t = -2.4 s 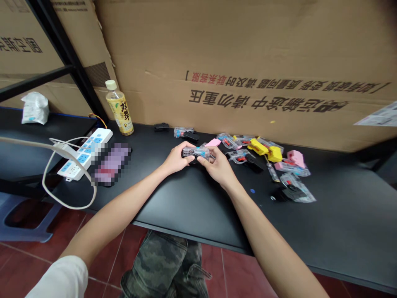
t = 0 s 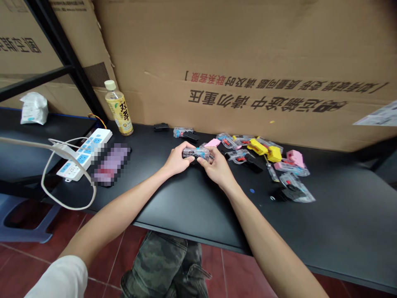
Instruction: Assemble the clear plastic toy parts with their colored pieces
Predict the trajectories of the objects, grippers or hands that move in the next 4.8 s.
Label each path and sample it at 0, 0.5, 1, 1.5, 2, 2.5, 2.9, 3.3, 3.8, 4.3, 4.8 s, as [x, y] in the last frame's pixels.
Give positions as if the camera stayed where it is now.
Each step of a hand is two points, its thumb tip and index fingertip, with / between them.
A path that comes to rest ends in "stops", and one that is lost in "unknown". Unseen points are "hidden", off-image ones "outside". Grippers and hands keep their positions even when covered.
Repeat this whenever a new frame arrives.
clear toy gun with black grip: [198, 153] [198, 153] [198, 154] [198, 154] [196, 149] [197, 147] [194, 146] [189, 147] [184, 147] [181, 152] [179, 149]
left hand: [192, 158]/[194, 151] [192, 158]/[194, 152] [192, 158]/[195, 152] [193, 159]/[195, 153] [193, 148]/[194, 144] [195, 146]/[195, 142] [193, 143]/[192, 139] [180, 135]/[182, 137] [176, 133]/[177, 135] [184, 130]/[180, 134] [185, 135]/[186, 134]
right hand: [197, 157]/[202, 150] [196, 158]/[201, 150] [196, 158]/[201, 151] [196, 158]/[201, 151] [196, 152]/[202, 147] [191, 154]/[199, 147] [192, 156]/[200, 147] [193, 155]/[197, 147] [221, 154]/[219, 148] [220, 154]/[217, 151] [221, 156]/[218, 153]

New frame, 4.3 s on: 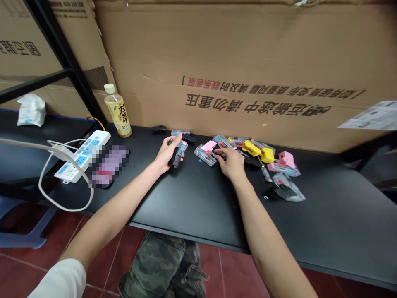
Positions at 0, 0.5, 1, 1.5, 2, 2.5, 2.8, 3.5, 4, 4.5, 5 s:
clear toy gun with black grip: [179, 153] [177, 151] [183, 147] [185, 145] [187, 145] [193, 148] stops
left hand: [181, 132]/[178, 136] [182, 137]/[183, 136] [179, 135]/[184, 143] [182, 137]/[181, 141] [183, 139]/[182, 141] [191, 145]/[187, 143] [194, 148]/[190, 145] [193, 155]/[191, 144] [190, 155]/[190, 146] stops
right hand: [216, 156]/[213, 152] [218, 158]/[214, 154] [220, 153]/[216, 152] [217, 159]/[215, 155] [217, 154]/[217, 150] [196, 158]/[197, 155] [194, 158]/[196, 156] [192, 157]/[194, 157] [190, 157]/[191, 159] stops

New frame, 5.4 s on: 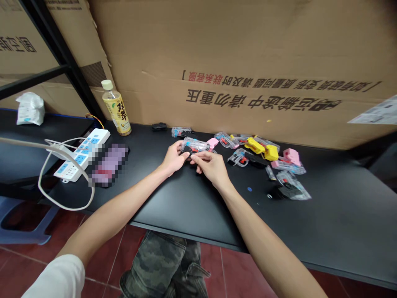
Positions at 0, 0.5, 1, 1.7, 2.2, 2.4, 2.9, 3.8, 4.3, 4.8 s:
clear toy gun with black grip: [195, 147] [195, 147] [195, 147] [194, 147] [194, 148] [194, 147] [193, 147] [204, 148] [237, 143] [227, 148]
left hand: [189, 154]/[191, 144] [189, 154]/[190, 143] [188, 153]/[190, 143] [188, 154]/[190, 143] [188, 153]/[190, 144] [187, 154]/[189, 143] [187, 154]/[188, 142] [197, 150]/[196, 139] [231, 217]/[244, 204] [218, 191]/[227, 193]
right hand: [189, 155]/[191, 157] [189, 155]/[190, 157] [189, 155]/[191, 157] [189, 155]/[190, 157] [189, 155]/[190, 158] [189, 154]/[190, 158] [189, 153]/[189, 157] [213, 144]/[211, 143] [256, 136]/[256, 139] [242, 142]/[242, 137]

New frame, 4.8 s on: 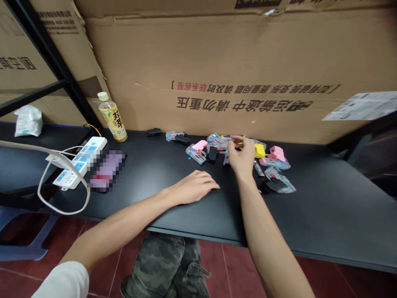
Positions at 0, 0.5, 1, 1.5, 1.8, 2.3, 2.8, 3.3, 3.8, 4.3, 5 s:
left hand: [211, 189]/[220, 190] [199, 174]/[203, 173] [191, 167]/[196, 167] [191, 167]/[198, 165] [191, 167]/[197, 166] [191, 167]/[197, 166] [190, 166]/[196, 164] [185, 162]/[188, 160] [178, 157]/[180, 156] [175, 154]/[177, 152] [174, 154]/[177, 153]
right hand: [230, 142]/[231, 138] [201, 151]/[197, 149] [260, 163]/[259, 158] [267, 175]/[265, 165] [251, 146]/[251, 140] [242, 149]/[242, 145] [210, 158]/[205, 149] [202, 164]/[199, 152] [192, 170]/[186, 157] [224, 166]/[219, 156] [274, 162]/[287, 159]

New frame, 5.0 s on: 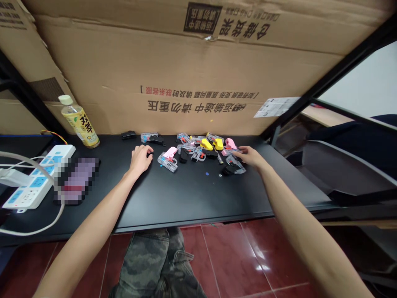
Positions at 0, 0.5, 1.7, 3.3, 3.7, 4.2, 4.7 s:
left hand: [151, 155]/[153, 153] [150, 155]/[153, 153] [150, 156]/[154, 153] [154, 154]/[156, 153] [168, 164]/[163, 154] [166, 165]/[164, 154] [173, 164]/[166, 149]

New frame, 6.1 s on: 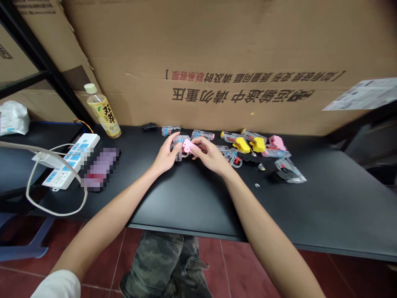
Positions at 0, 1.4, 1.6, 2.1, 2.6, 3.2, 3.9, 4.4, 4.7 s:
clear toy gun body: [180, 147] [182, 149] [182, 149] [189, 157] [194, 142] stops
pink toy gun grip: [189, 147] [192, 148] [194, 148] [220, 135] [195, 161] [192, 146] [185, 150] stops
clear toy gun body with pink tip: [202, 135] [202, 135] [202, 135] [202, 135] [205, 136] [186, 123] [174, 143] stops
left hand: [181, 142]/[181, 132] [185, 143]/[185, 135] [183, 141]/[184, 134] [188, 151]/[188, 145] [202, 137]/[203, 134] [186, 123]/[183, 123] [174, 141]/[174, 139] [175, 143]/[175, 139] [177, 144]/[176, 139]
right hand: [189, 148]/[189, 145] [191, 146]/[193, 148] [194, 146]/[195, 148] [221, 127]/[223, 132] [196, 160]/[195, 162] [192, 142]/[192, 145] [184, 150]/[183, 152] [186, 148]/[188, 153] [184, 150]/[187, 154]

